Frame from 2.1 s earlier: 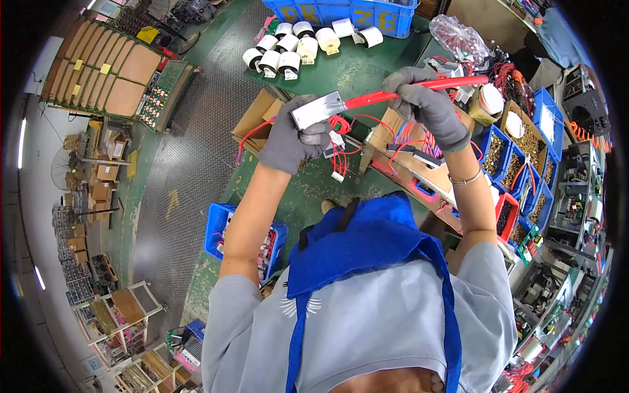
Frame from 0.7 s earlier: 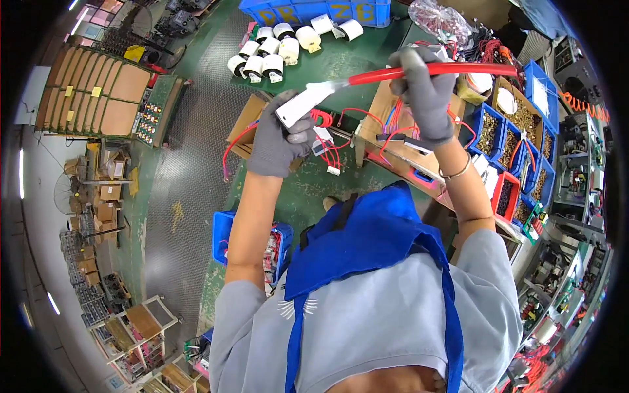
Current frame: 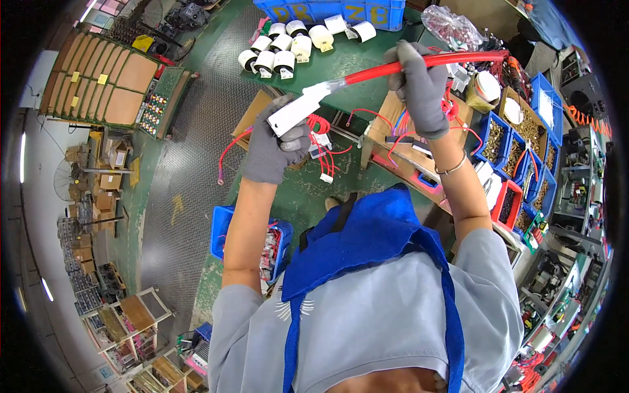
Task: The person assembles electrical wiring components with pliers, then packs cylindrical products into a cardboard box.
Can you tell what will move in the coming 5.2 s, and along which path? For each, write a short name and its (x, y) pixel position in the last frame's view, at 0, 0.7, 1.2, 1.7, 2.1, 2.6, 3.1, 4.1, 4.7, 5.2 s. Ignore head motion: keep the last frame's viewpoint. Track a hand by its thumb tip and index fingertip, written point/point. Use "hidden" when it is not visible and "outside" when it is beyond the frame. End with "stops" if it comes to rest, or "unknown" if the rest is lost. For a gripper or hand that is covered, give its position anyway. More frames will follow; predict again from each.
red-handled brush: (408, 65) (385, 73) (365, 74) (285, 120) (297, 84) (402, 35) (411, 61) (422, 44) (279, 138) (229, 185)
module with red wires and coil: (297, 117) (268, 125) (264, 124) (170, 144) (178, 155) (406, 149) (440, 161) (442, 155) hidden hidden
left hand: (284, 98)/(294, 105) (253, 109)/(263, 113) (254, 106)/(260, 115) (154, 99)/(185, 100) (199, 112)/(212, 92) (414, 126)/(415, 133) (450, 148)/(452, 151) (450, 149)/(436, 153) (312, 176)/(316, 185) (237, 249)/(248, 251)
right hand: (404, 46)/(388, 59) (389, 51)/(370, 67) (362, 54)/(346, 68) (264, 147)/(278, 112) (275, 97)/(296, 64) (409, 52)/(392, 30) (423, 72)/(407, 65) (424, 62)/(414, 53) (278, 144)/(269, 142) (236, 191)/(226, 189)

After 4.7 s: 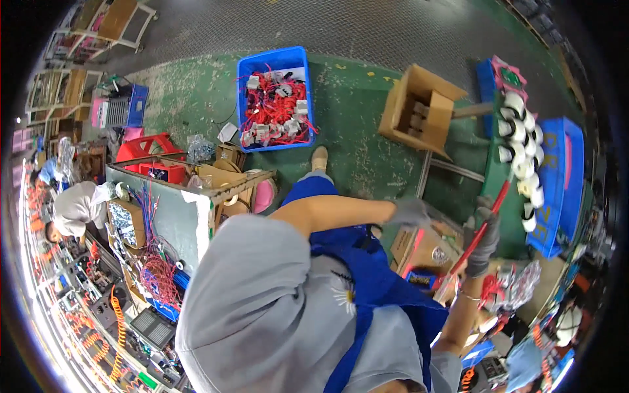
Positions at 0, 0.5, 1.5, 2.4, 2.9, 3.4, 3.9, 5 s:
red-handled brush: (485, 226) (390, 111) (339, 79) (374, 99) (378, 99) (399, 107) (378, 136) (513, 322)
module with red wires and coil: hidden hidden hidden (273, 122) (250, 117) (280, 109) (360, 153) (427, 198)
left hand: (428, 226)/(418, 228) (266, 103)/(268, 114) (274, 118)/(277, 122) (272, 128)/(275, 124) (252, 114)/(260, 114) (282, 106)/(281, 107) (359, 165)/(352, 160) (434, 181)/(443, 192)
right hand: (475, 217)/(481, 213) (380, 118)/(381, 105) (329, 85)/(332, 75) (362, 103)/(371, 99) (369, 101)/(379, 96) (386, 109)/(397, 103) (351, 154)/(369, 133) (519, 322)/(519, 309)

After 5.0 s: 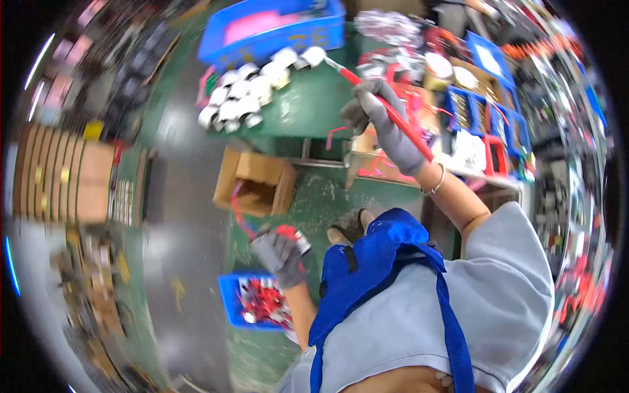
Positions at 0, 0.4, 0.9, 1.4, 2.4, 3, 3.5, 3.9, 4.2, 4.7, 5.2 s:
red-handled brush: (378, 102) (495, 80) (457, 69) (470, 73) (438, 71) (393, 95) (399, 82) (423, 79) (432, 79) (441, 88) (423, 86)
module with red wires and coil: (270, 244) (230, 238) (280, 206) (315, 205) (343, 165) (341, 164) (348, 165) (347, 156) (342, 158) (343, 155) (345, 163)
left hand: (256, 238)/(261, 231) (220, 225)/(224, 219) (258, 192)/(273, 186) (293, 196)/(311, 191) (331, 166)/(341, 157) (328, 156)/(346, 141) (334, 152)/(352, 141) (331, 150)/(344, 144) (324, 157)/(338, 143) (327, 152)/(339, 145) (329, 156)/(342, 151)
right hand: (372, 95)/(361, 97) (493, 70)/(479, 67) (452, 62)/(447, 70) (468, 67)/(459, 67) (459, 63)/(440, 67) (395, 93)/(379, 103) (404, 68)/(391, 77) (416, 73)/(406, 90) (419, 75)/(409, 90) (426, 82)/(418, 94) (412, 81)/(404, 94)

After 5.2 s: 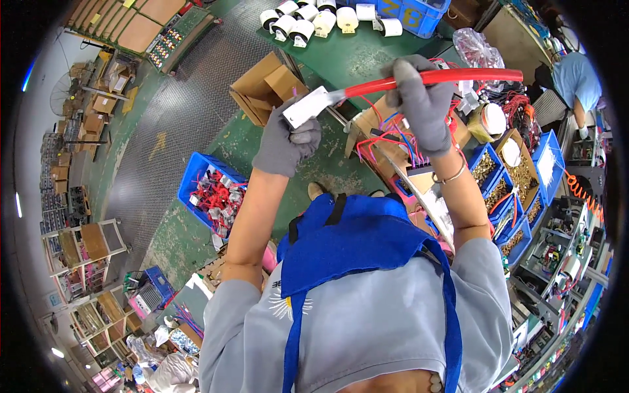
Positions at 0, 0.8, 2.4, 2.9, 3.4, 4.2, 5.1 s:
red-handled brush: (413, 79) (391, 67) (265, 82) (454, 34) (488, 83) (487, 101) (487, 96)
module with red wires and coil: (306, 108) (275, 126) (169, 185) (348, 162) (418, 164) (414, 155) (411, 162)
left hand: (297, 95)/(308, 96) (262, 116)/(276, 112) (253, 150)/(270, 122) (425, 170)/(418, 167) (442, 172)/(438, 175) (433, 159)/(422, 157) (423, 155)/(419, 142)
right hand: (400, 65)/(386, 74) (374, 53)/(364, 64) (232, 110)/(242, 84) (423, 40)/(446, 12) (474, 93)/(483, 72) (476, 108)/(484, 85) (481, 104)/(481, 91)

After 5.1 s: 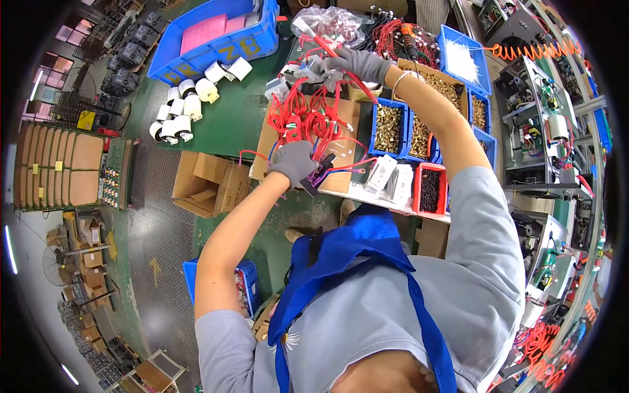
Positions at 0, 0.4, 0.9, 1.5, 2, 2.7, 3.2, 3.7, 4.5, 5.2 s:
red-handled brush: (340, 61) (335, 67) (314, 90) (405, 75) (415, 91) (372, 95) (179, 218) (130, 262) (124, 306) (164, 275)
left hand: (318, 164)/(309, 155) (350, 100)/(340, 96) (340, 103)/(335, 100) (332, 97)/(328, 101) (343, 102)/(336, 100) (345, 104)/(338, 97) (214, 231)/(217, 230) (233, 297)/(238, 296) (212, 306)/(216, 305) (231, 295)/(223, 295)
right hand: (343, 72)/(330, 63) (343, 83)/(330, 73) (317, 103)/(306, 97) (390, 76)/(392, 68) (402, 84)/(405, 79) (348, 83)/(354, 71) unknown

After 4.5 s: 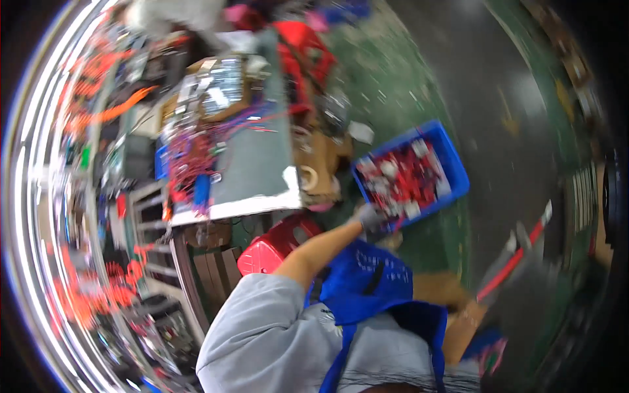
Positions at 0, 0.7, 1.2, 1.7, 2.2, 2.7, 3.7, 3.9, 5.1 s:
red-handled brush: (517, 255) (457, 262) (466, 264) (478, 277) (461, 301) (440, 377) outside outside outside
module with red wires and coil: hidden hidden (401, 194) (463, 223) (454, 310) (416, 377) outside outside outside
left hand: (384, 218)/(382, 216) (387, 185)/(399, 174) (407, 192)/(399, 196) (450, 256)/(438, 251) (422, 358)/(424, 346) (340, 384)/(352, 376) outside outside outside
right hand: (516, 238)/(520, 231) (455, 258)/(459, 253) (464, 259)/(470, 256) (475, 265)/(485, 265) (460, 309)/(469, 294) (437, 369)/(465, 369) outside outside outside

